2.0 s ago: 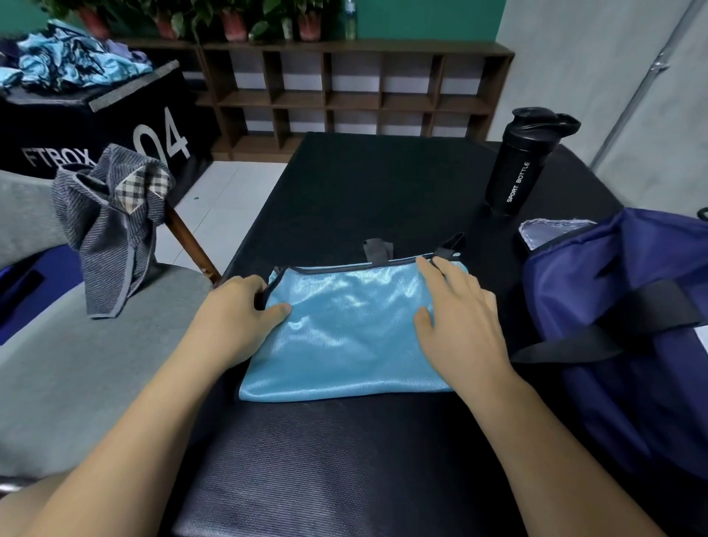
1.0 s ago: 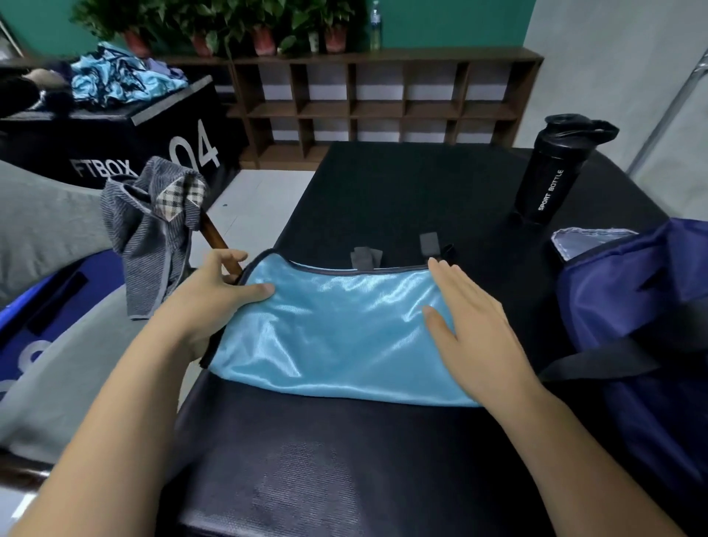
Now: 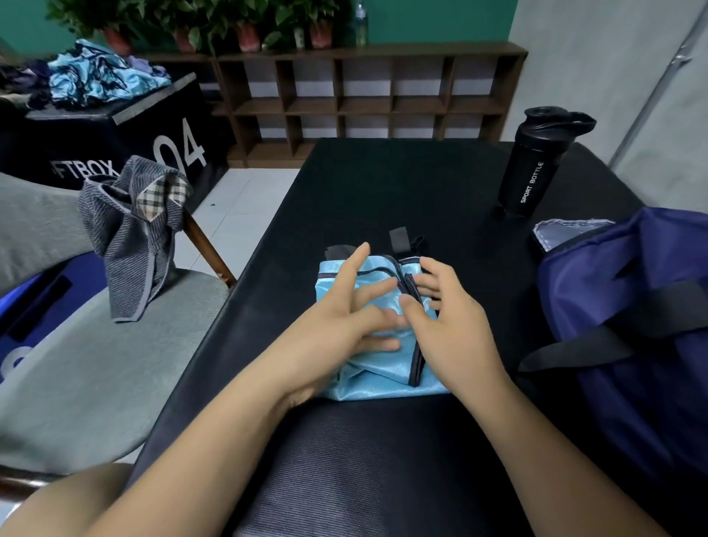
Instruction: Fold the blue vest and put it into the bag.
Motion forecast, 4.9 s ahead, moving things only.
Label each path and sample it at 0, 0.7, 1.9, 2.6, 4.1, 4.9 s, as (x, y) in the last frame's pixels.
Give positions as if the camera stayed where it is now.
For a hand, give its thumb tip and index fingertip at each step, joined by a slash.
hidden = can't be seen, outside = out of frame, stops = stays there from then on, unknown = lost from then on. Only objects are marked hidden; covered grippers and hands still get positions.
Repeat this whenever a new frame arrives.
light blue satin vest: (374, 327) (374, 327) (380, 325) (374, 336) outside outside
navy purple duffel bag: (636, 338) (636, 338) (636, 338) (636, 338) (636, 338) outside
left hand: (396, 315)/(373, 242) (356, 408)/(362, 385) (343, 321)/(335, 311) (326, 298)/(329, 308) outside outside
right hand: (406, 296)/(417, 260) (423, 333)/(391, 295) (412, 286)/(402, 282) (410, 296)/(413, 283) outside outside

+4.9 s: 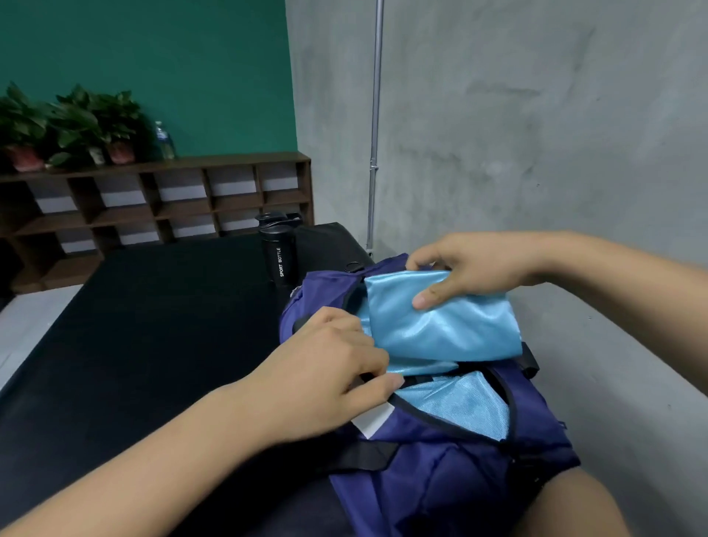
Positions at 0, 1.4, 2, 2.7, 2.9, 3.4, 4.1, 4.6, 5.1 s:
light blue satin vest: (440, 321) (387, 332) (376, 359) (398, 330) (392, 337) (394, 354) (379, 342) (395, 344) (377, 327)
navy purple duffel bag: (431, 410) (420, 403) (421, 404) (411, 405) (407, 401) (407, 405) (408, 407) (414, 405) (420, 397)
left hand: (400, 370)/(363, 386) (376, 386)/(348, 398) (348, 308)/(351, 286) (386, 267)/(395, 263) (396, 261)/(387, 261) (347, 275)/(359, 262) (320, 282)/(332, 277) (332, 297)/(334, 289) (283, 329)/(273, 331)
right hand: (414, 306)/(417, 295) (359, 328)/(357, 326) (353, 333)/(343, 320) (356, 337)/(353, 327) (355, 340)/(359, 335) (358, 335)/(340, 312) (387, 328)/(347, 304) (374, 313)/(357, 291) (346, 289)/(363, 303)

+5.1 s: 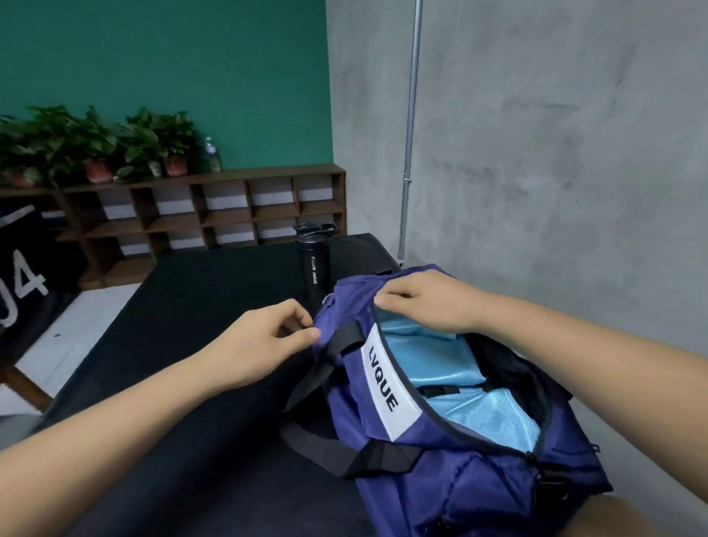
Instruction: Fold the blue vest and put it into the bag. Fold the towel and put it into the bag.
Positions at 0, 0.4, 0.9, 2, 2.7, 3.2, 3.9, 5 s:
gray striped towel with plaid band: hidden outside outside outside (25, 374) (65, 404) (127, 460) (201, 440)
navy purple duffel bag: (448, 410) (429, 368) stops
left hand: (318, 332)/(309, 333) (141, 400)/(133, 402) outside outside (107, 371)/(108, 365) (176, 416)/(171, 410) (116, 399)/(107, 385) (167, 353)/(128, 335)
right hand: (378, 298)/(394, 312) (211, 327)/(235, 333) (76, 450)/(89, 423) (57, 441)/(69, 410) (132, 363)/(116, 378) (164, 397)/(154, 384) (210, 476)/(202, 458) (210, 356)/(219, 365)

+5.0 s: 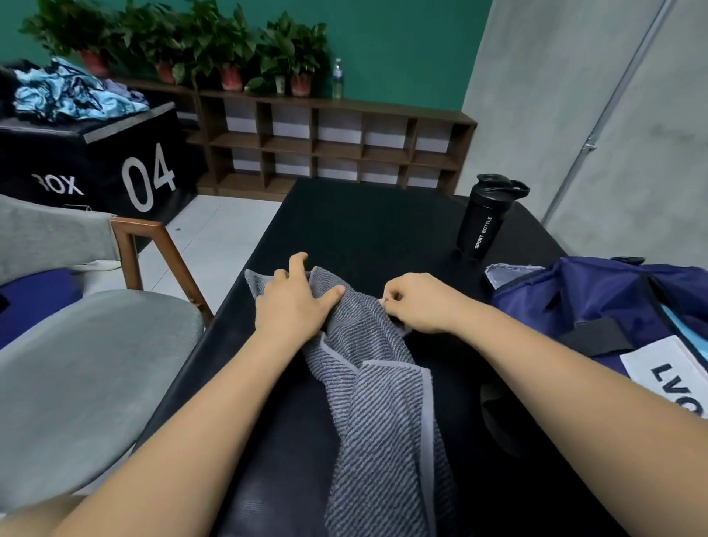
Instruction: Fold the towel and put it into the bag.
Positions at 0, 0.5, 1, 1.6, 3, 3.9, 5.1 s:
gray striped towel with plaid band: (371, 387) (376, 354) (381, 371) (375, 366) (371, 318) (372, 320) (383, 350)
left hand: (342, 286)/(302, 256) (308, 255)/(310, 253) (273, 343)/(268, 316) (305, 288)/(300, 260) (297, 230)/(307, 205) (321, 251)/(309, 232) (308, 340)/(330, 310)
right hand: (385, 302)/(394, 315) (422, 234)/(431, 255) (463, 282)/(447, 295) (439, 305)/(441, 297) (439, 220)/(439, 215) (381, 263)/(395, 243) (415, 372)/(403, 344)

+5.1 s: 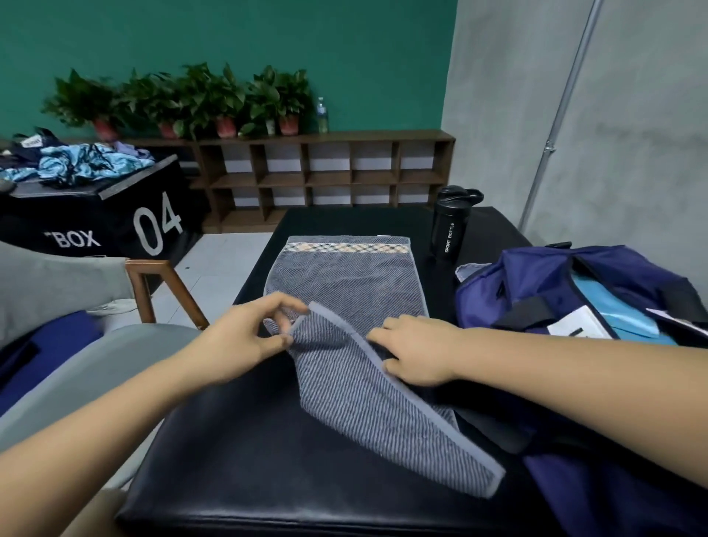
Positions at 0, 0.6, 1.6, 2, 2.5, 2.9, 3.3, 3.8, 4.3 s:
gray striped towel with plaid band: (354, 343) (330, 361) (325, 377) (326, 369) (329, 301) (332, 300) (338, 309) (327, 376) (314, 421)
left hand: (288, 340)/(304, 313) (180, 455)/(206, 439) (160, 466)/(156, 473) (183, 391)/(188, 402) (225, 220)/(231, 236) (257, 232)/(260, 246) (274, 256)/(271, 266) (244, 304)/(241, 318) (216, 337)/(213, 356)
right hand: (384, 361)/(375, 339) (404, 455)/(406, 439) (451, 493)/(457, 490) (458, 403)/(479, 400) (419, 217)/(422, 230) (400, 234)/(404, 243) (397, 260)/(400, 261) (400, 301)/(410, 303) (393, 289)/(401, 302)

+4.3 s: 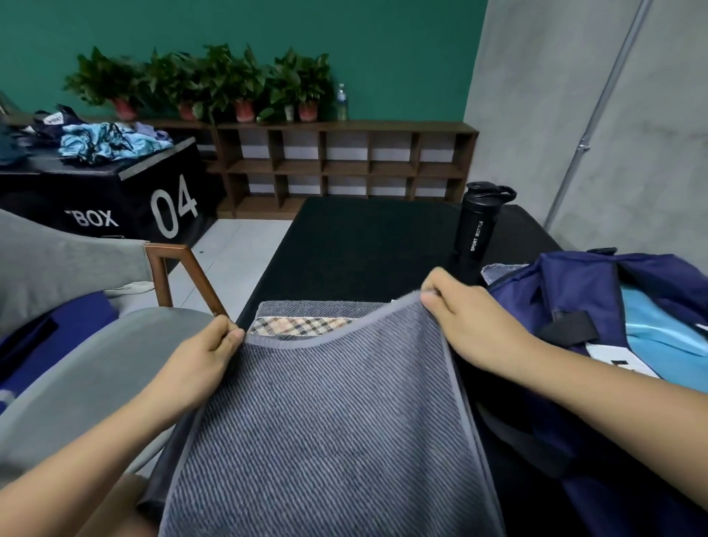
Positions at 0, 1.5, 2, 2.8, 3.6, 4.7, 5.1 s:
gray striped towel with plaid band: (337, 421) (345, 391) (345, 382) (348, 367) (351, 380) stops
left hand: (238, 328)/(235, 347) (263, 285)/(257, 297) (266, 283)/(257, 293) (271, 267)/(264, 279) (270, 279)/(257, 291) (257, 337)/(240, 347) (251, 387)/(226, 363)
right hand: (426, 290)/(433, 303) (434, 294)/(440, 299) (435, 274)/(441, 283) (429, 274)/(434, 282) (441, 299)/(439, 287) (441, 337)/(456, 336) (432, 364)/(439, 327)

